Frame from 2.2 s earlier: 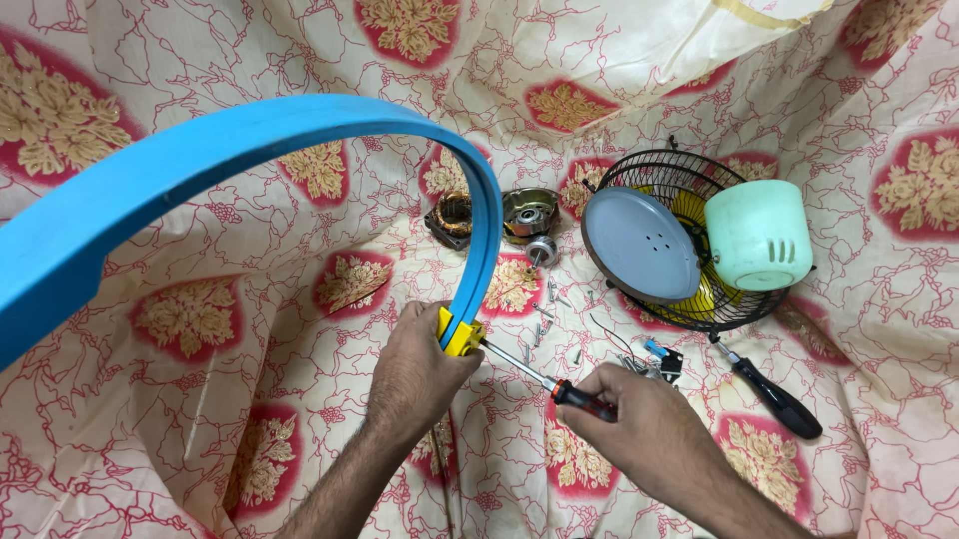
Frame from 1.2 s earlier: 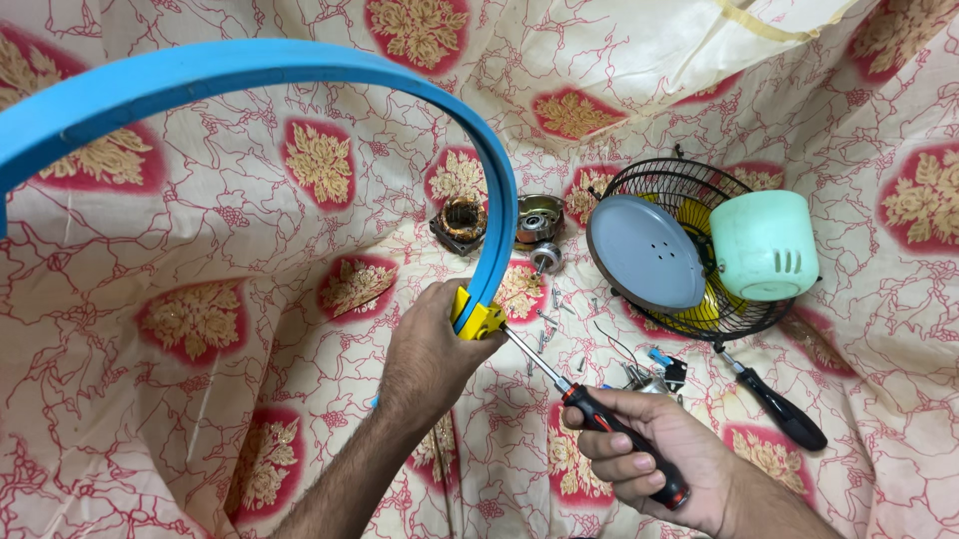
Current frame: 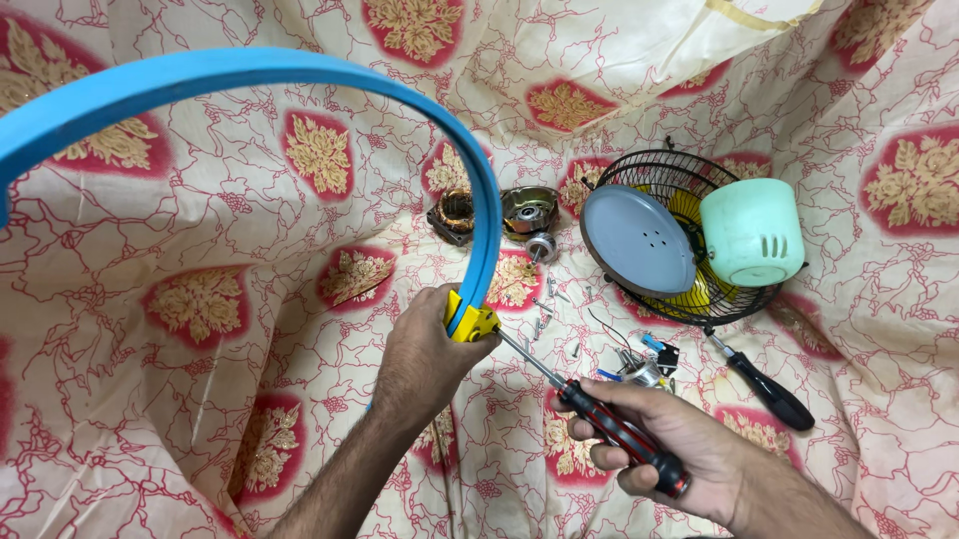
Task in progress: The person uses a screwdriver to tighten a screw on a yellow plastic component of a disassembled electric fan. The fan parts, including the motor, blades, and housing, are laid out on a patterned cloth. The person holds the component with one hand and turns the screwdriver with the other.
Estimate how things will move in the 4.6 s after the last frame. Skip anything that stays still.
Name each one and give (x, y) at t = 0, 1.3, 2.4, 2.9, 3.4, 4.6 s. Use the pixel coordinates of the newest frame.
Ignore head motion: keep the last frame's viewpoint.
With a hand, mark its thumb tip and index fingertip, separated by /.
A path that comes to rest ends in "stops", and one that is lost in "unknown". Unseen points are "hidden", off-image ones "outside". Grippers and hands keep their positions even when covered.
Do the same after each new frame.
red and black screwdriver: (581, 401) (568, 376) (575, 388) (567, 377) (577, 385) (568, 388)
right hand: (588, 376)/(575, 409) (555, 392)/(584, 399) (586, 367)/(576, 398) (566, 382)/(575, 420) (589, 366)/(565, 402) (570, 369)/(563, 410)

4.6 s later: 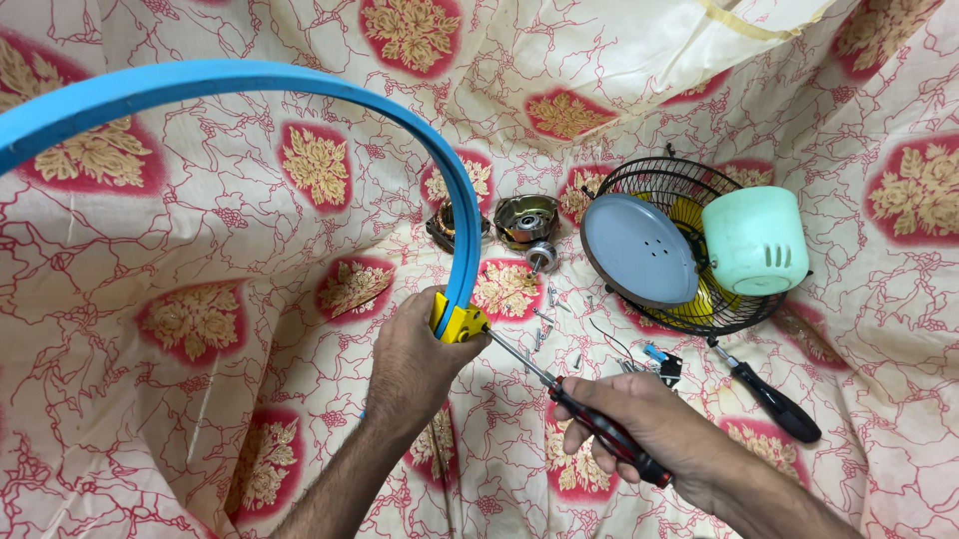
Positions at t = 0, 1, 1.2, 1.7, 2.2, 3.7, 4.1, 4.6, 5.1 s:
blue curved fan frame with yellow bracket: (345, 91) (353, 94) (348, 103) (347, 103) (363, 81) (362, 100) (346, 109) (354, 100) (346, 102)
left hand: (487, 340)/(454, 302) (484, 346)/(454, 314) (483, 346)/(452, 319) (488, 346)/(456, 330) (491, 347)/(459, 315) (488, 338)/(456, 300) (482, 339)/(451, 305) (478, 346)/(448, 315) (481, 341)/(450, 315)
right hand: (570, 381)/(563, 422) (561, 414)/(586, 410) (559, 400)/(568, 419) (580, 391)/(582, 412) (568, 389)/(577, 427) (563, 395)/(575, 417) (592, 379)/(583, 398) (563, 410)/(578, 401) (565, 394)/(577, 423)

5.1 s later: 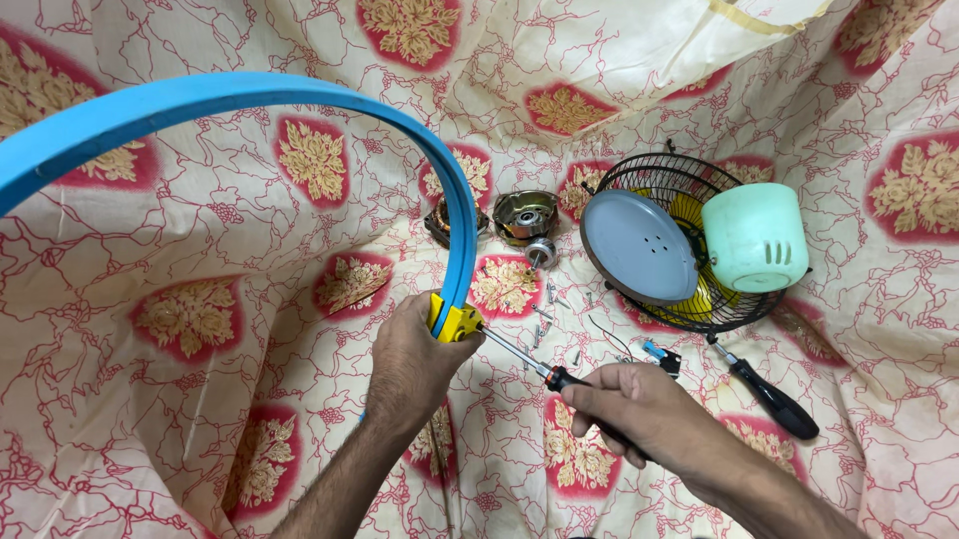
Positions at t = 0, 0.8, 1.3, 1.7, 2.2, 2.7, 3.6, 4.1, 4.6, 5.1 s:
blue curved fan frame with yellow bracket: (345, 99) (332, 107) (329, 116) (328, 121) (351, 119) (350, 114) (352, 106) (349, 101) (360, 99) (358, 118)
red and black screwdriver: (565, 383) (565, 379) (566, 393) (566, 389) (571, 393) (571, 401) (561, 390) (574, 401) (573, 397) (570, 407)
left hand: (480, 340)/(448, 314) (478, 336)/(450, 308) (479, 341)/(455, 323) (480, 336)/(457, 325) (488, 345)/(459, 324) (484, 346)/(458, 326) (485, 348)/(457, 323) (490, 338)/(462, 318) (489, 351)/(461, 326) (488, 364)/(461, 341)
right hand: (564, 394)/(576, 423) (583, 383)/(578, 397) (576, 373)/(556, 420) (564, 410)/(574, 412) (567, 417)/(591, 407) (578, 382)/(567, 425) (558, 402)/(574, 424) (591, 388)/(565, 414) (562, 409)/(567, 429) (563, 417)/(581, 434)

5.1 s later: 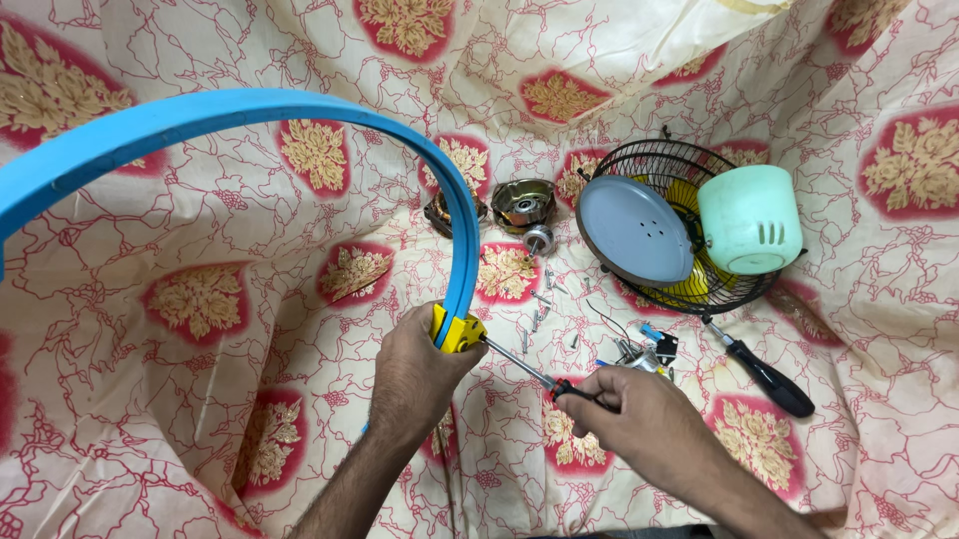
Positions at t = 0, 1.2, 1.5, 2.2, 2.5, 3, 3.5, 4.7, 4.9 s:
blue curved fan frame with yellow bracket: (352, 111) (344, 114) (348, 112) (354, 81) (358, 79) (371, 86) (363, 77) (359, 96) (359, 99)
red and black screwdriver: (566, 391) (563, 396) (569, 403) (566, 371) (566, 370) (566, 362) (567, 387) (555, 372) (556, 375)
left hand: (485, 351)/(458, 329) (483, 346)/(453, 331) (491, 344)/(460, 333) (489, 313)/(459, 294) (487, 320)/(457, 295) (482, 324)/(462, 293) (487, 321)/(467, 290) (478, 328)/(455, 294) (479, 324)/(457, 290)
right hand: (559, 401)/(578, 418) (566, 395)/(577, 434) (571, 381)/(577, 412) (574, 352)/(551, 389) (577, 351)/(554, 389) (563, 375)/(575, 399) (575, 368)/(548, 406) (549, 381)/(562, 403) (553, 368)/(560, 402)

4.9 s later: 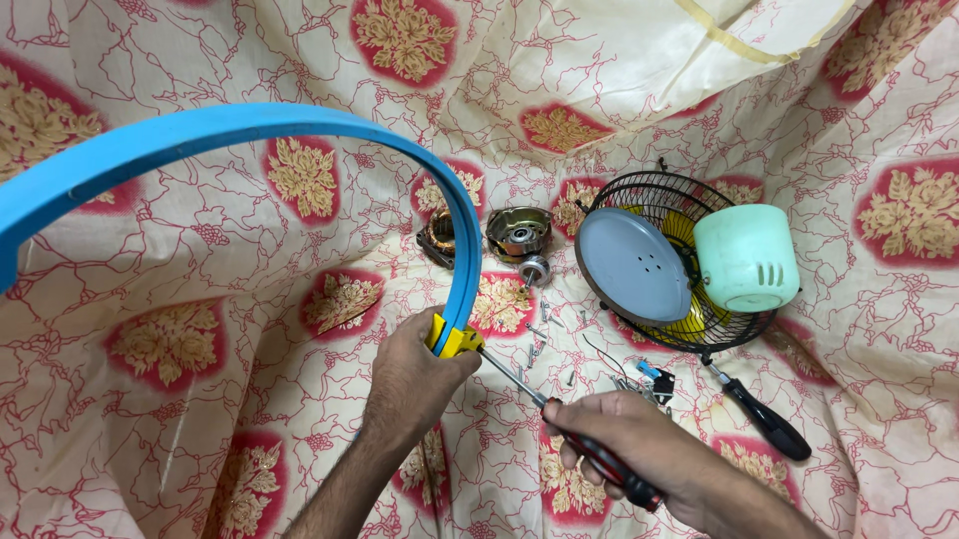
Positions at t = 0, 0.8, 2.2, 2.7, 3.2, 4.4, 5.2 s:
red and black screwdriver: (556, 415) (562, 409) (563, 417) (569, 411) (571, 425) (569, 414) (571, 447)
left hand: (476, 361)/(453, 323) (481, 358)/(461, 326) (478, 358)/(463, 328) (480, 365)/(462, 334) (482, 355)/(463, 324) (478, 363)/(456, 328) (482, 396)/(455, 350)
right hand: (553, 409)/(559, 443) (555, 418)/(563, 445) (559, 412)/(559, 449) (550, 430)/(584, 433) (577, 400)/(553, 438) (554, 436)/(585, 445) (563, 454)/(579, 483)

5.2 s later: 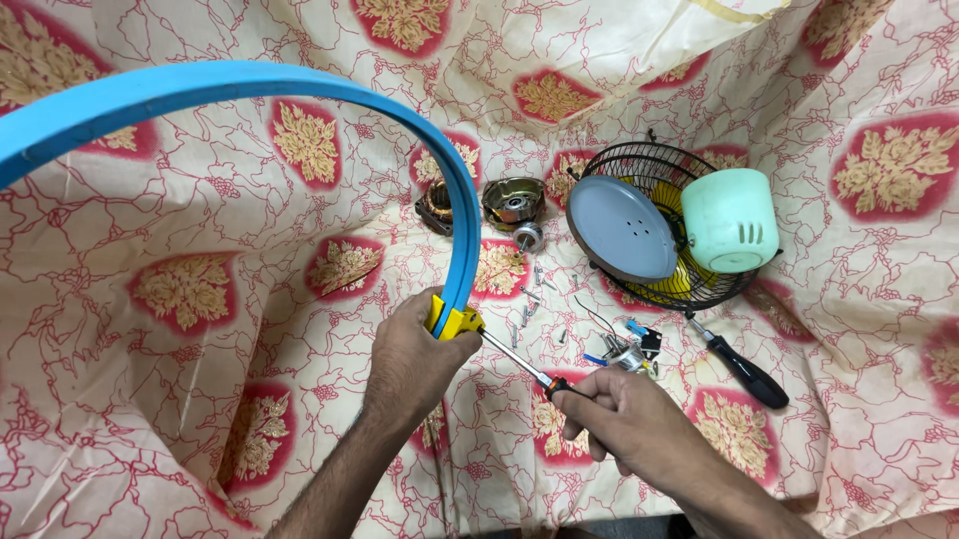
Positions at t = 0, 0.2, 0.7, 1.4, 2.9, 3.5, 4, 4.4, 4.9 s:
blue curved fan frame with yellow bracket: (348, 90) (341, 111) (331, 99) (357, 83) (382, 87) (381, 78) (373, 57) (365, 58) (365, 64)
red and black screwdriver: (560, 389) (561, 392) (574, 436) (575, 419) (554, 353) (560, 361) (558, 368) (559, 363) (562, 352)
left hand: (477, 342)/(452, 302) (475, 345)/(449, 301) (483, 353)/(462, 313) (480, 350)/(455, 304) (483, 312)/(455, 278) (473, 323)/(458, 291) (480, 313)/(462, 281) (478, 307)/(459, 267) (478, 304)/(455, 263)
right hand: (553, 394)/(568, 423) (554, 407)/(570, 421) (586, 415)/(569, 451) (576, 404)/(567, 444) (559, 332)/(549, 368) (555, 378)/(576, 378) (552, 352)/(567, 392) (560, 342)/(562, 395) (552, 366)/(576, 383)

